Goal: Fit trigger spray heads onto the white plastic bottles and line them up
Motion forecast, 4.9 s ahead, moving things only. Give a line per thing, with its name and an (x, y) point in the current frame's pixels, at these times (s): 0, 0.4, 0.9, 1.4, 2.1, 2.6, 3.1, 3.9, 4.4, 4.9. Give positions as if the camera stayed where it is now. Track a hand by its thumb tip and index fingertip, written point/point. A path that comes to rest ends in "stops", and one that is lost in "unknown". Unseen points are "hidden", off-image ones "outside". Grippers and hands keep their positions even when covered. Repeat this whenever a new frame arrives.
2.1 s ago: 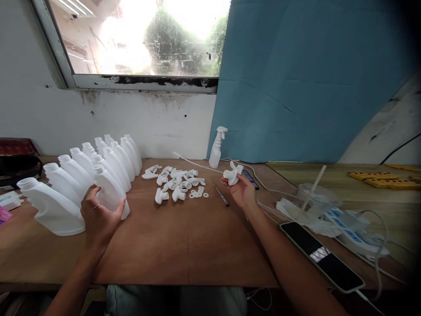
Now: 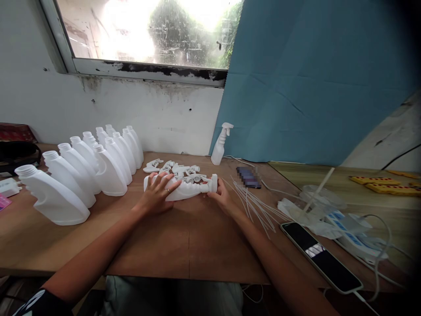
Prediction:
white plastic bottle: (172, 189) (174, 191) (175, 191) (176, 192) (176, 192) (185, 197) (187, 199) (199, 146) (209, 146) (208, 150)
white trigger spray head: (212, 183) (215, 186) (214, 186) (215, 186) (215, 186) (223, 184) (227, 185) (191, 118) (213, 129) (213, 130)
left hand: (172, 199)/(181, 182) (175, 201)/(183, 184) (176, 201)/(183, 184) (176, 201)/(184, 184) (175, 201)/(184, 184) (182, 207)/(188, 186) (187, 211)/(192, 187) (199, 154)/(192, 147) (213, 156)/(205, 149) (208, 159)/(206, 155)
right hand: (208, 192)/(209, 179) (206, 190)/(212, 183) (206, 191)/(212, 183) (205, 191)/(211, 182) (205, 192)/(212, 181) (211, 193)/(208, 181) (214, 193)/(210, 183) (215, 189)/(212, 187) (210, 198)/(206, 194) (210, 197)/(206, 196)

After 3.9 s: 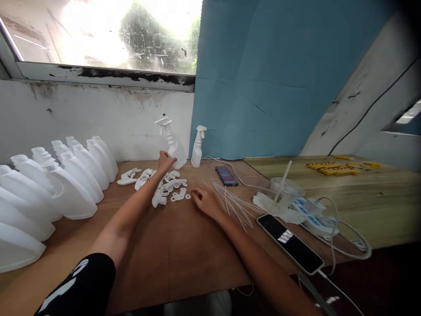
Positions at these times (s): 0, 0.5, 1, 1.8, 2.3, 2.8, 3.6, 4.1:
white plastic bottle: (176, 151) (187, 150) (186, 153) stops
white trigger spray head: (164, 124) (188, 132) stops
white trigger spray head: (159, 199) (159, 199) (159, 199) (168, 208) (172, 214) (172, 215) (176, 210) (176, 211)
left hand: (176, 159)/(169, 153) (191, 159)/(183, 153) (185, 163)/(183, 159) (169, 212)/(171, 204) (171, 219)/(173, 205) (169, 221)/(173, 212) (173, 218)/(177, 207) (174, 219)/(176, 208)
right hand: (194, 194)/(190, 192) (190, 203)/(186, 199) (190, 202)/(186, 202) (187, 196)/(185, 198) (178, 216)/(169, 209) (175, 219)/(171, 214) (179, 215)/(173, 208) (178, 217)/(174, 202)

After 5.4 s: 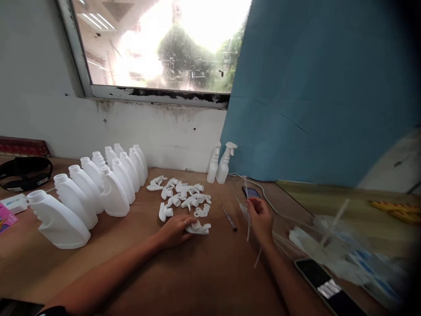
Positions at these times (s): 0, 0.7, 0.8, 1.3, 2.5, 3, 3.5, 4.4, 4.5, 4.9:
white trigger spray head: (198, 228) (201, 226) (201, 227) (196, 226) (195, 227) (195, 225) (195, 230) (204, 214) (211, 210) (229, 196)
thin white dip tube: (248, 211) (251, 209) (252, 210) (220, 196) (218, 204) (217, 201) (219, 203) (185, 174) (195, 172) (195, 181)
left hand: (193, 234)/(197, 224) (195, 233)/(198, 224) (195, 233)/(198, 225) (195, 233)/(198, 223) (194, 235)/(201, 219) (196, 234)/(201, 221) (197, 236)/(201, 227) (178, 211)/(180, 201) (165, 203)/(165, 193) (133, 190)/(107, 180)
right hand: (249, 201)/(249, 199) (243, 202)/(241, 198) (242, 203)/(240, 197) (217, 218)/(216, 221) (198, 217)/(197, 219) (199, 217)/(200, 223) (196, 218)/(199, 226) (205, 215)/(208, 210) (211, 210)/(214, 204) (227, 201)/(230, 197)

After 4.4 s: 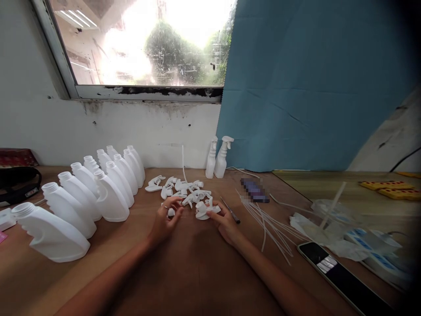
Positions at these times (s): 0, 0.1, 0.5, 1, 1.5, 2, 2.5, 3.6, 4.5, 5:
white plastic bottle: (111, 197) (111, 197) (114, 193) (148, 206) (152, 209) (160, 214) (167, 222) (168, 222) (169, 222) (184, 219)
white trigger spray head: (207, 211) (214, 205) (231, 190) (246, 189) (246, 189) (236, 190) (209, 214) (210, 214) (209, 213) (221, 207)
thin white dip tube: (184, 171) (194, 168) (195, 177) (213, 197) (215, 202) (211, 202) hidden hidden hidden hidden
left hand: (181, 210)/(182, 200) (166, 203)/(166, 193) (131, 193)/(102, 185) (163, 210)/(166, 194) (163, 215)/(171, 198) (167, 222)/(179, 205) (175, 235)/(190, 217) (178, 236)/(192, 218) (178, 235)/(191, 217) (184, 233)/(188, 208)
right hand: (209, 211)/(211, 206) (214, 206)/(216, 199) (229, 195)/(231, 191) (246, 191)/(248, 188) (247, 192)/(249, 189) (235, 195)/(236, 191) (206, 224)/(204, 210) (202, 220)/(207, 210) (201, 221)/(205, 210) (212, 212)/(211, 202)

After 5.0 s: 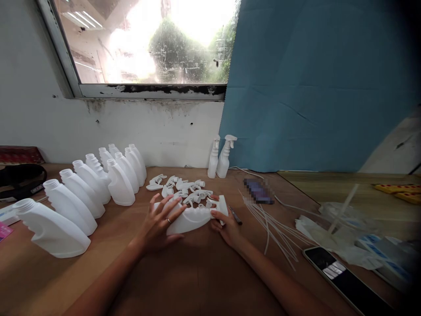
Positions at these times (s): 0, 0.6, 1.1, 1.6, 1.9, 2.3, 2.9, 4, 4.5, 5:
white plastic bottle: (183, 219) (188, 224) (193, 208) (197, 159) (205, 160) (207, 160) (205, 163) stops
white trigger spray head: (220, 208) (226, 211) (239, 186) (195, 135) (206, 141) stops
white trigger spray head: (168, 212) (168, 212) (168, 212) (168, 212) (168, 212) (168, 212) (170, 213) (198, 224) stops
left hand: (182, 233)/(187, 208) (185, 238)/(185, 210) (187, 199)/(188, 192) (200, 164)/(193, 161) (208, 167)/(201, 163) (210, 167)/(204, 164) (175, 218)/(174, 207) (194, 232)/(198, 221) (192, 229)/(195, 221) (190, 229)/(195, 219)
right hand: (211, 213)/(211, 203) (217, 213)/(213, 205) (245, 193)/(229, 190) (212, 218)/(205, 209) (210, 219)/(206, 213) (209, 217)/(208, 218) (208, 216)/(207, 218) (200, 231)/(195, 220) (207, 225)/(202, 209) unknown

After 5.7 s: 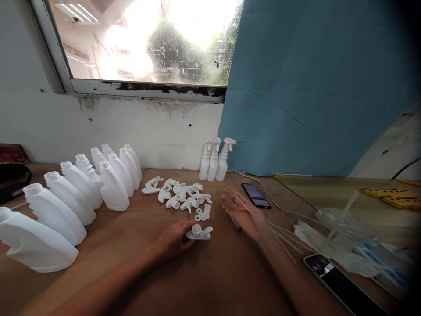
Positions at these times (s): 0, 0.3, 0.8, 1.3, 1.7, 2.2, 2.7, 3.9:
white plastic bottle: (114, 187) (114, 187) (114, 187) (114, 187) (114, 187) (114, 187) (114, 187) (159, 198)
white trigger spray head: (200, 233) (200, 232) (198, 232) (197, 232) (195, 233) (193, 233) (195, 221) (252, 197)
thin white dip tube: (250, 212) (228, 213) (222, 202) (224, 205) (223, 213) (200, 217) (162, 188) (212, 186)
left hand: (192, 240)/(199, 224) (193, 241)/(200, 224) (192, 241)/(201, 222) (192, 241)/(200, 225) (193, 241)/(199, 227) (194, 241)/(198, 229) (193, 232)/(189, 215) (158, 207)/(157, 190)
right hand: (237, 203)/(231, 190) (209, 214)/(204, 216) (197, 219)/(200, 224) (196, 221)/(199, 226) (195, 223)/(198, 229) (193, 223)/(198, 232) (197, 228)/(198, 221) (256, 199)/(258, 199)

